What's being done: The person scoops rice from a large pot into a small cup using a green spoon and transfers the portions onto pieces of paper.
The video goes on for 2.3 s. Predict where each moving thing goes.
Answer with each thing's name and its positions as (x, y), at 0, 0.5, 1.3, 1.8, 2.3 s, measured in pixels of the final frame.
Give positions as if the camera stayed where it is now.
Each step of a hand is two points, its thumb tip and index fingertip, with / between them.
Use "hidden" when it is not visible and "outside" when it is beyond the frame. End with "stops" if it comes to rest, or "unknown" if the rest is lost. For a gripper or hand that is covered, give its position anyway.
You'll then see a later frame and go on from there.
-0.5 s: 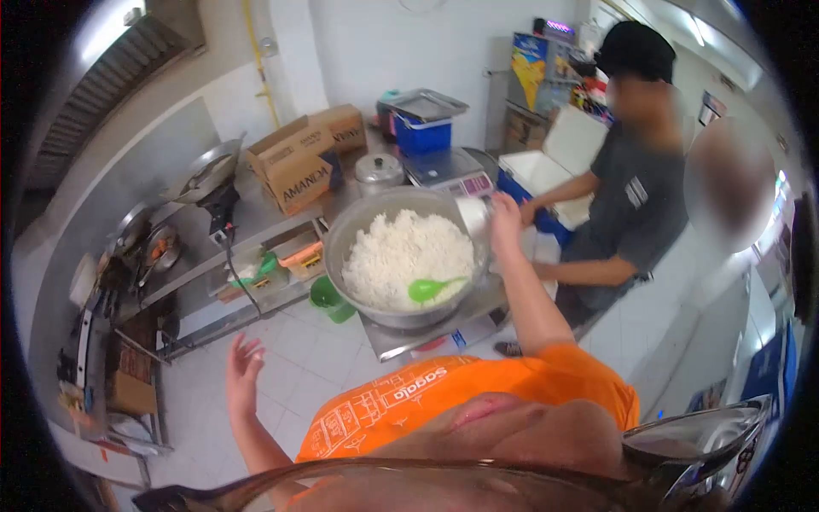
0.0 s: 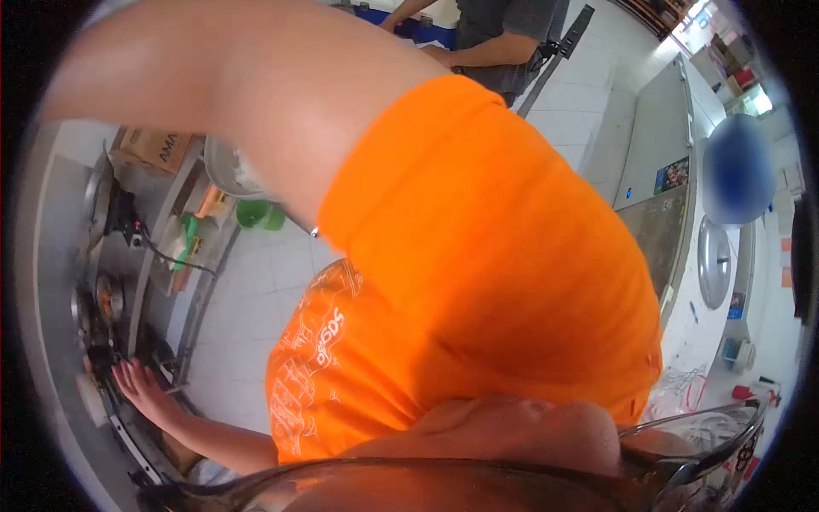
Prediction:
small white cup: hidden hidden (453, 135) (406, 100) (286, 232)
left hand: (128, 369)/(115, 365) (148, 392)/(135, 386) (180, 155)/(171, 160) (343, 161)/(293, 130) (322, 229)/(273, 226)
right hand: (86, 62)/(90, 67) (129, 142)/(125, 161) (413, 138)/(407, 139) (407, 81)/(385, 93) (316, 153)/(310, 150)

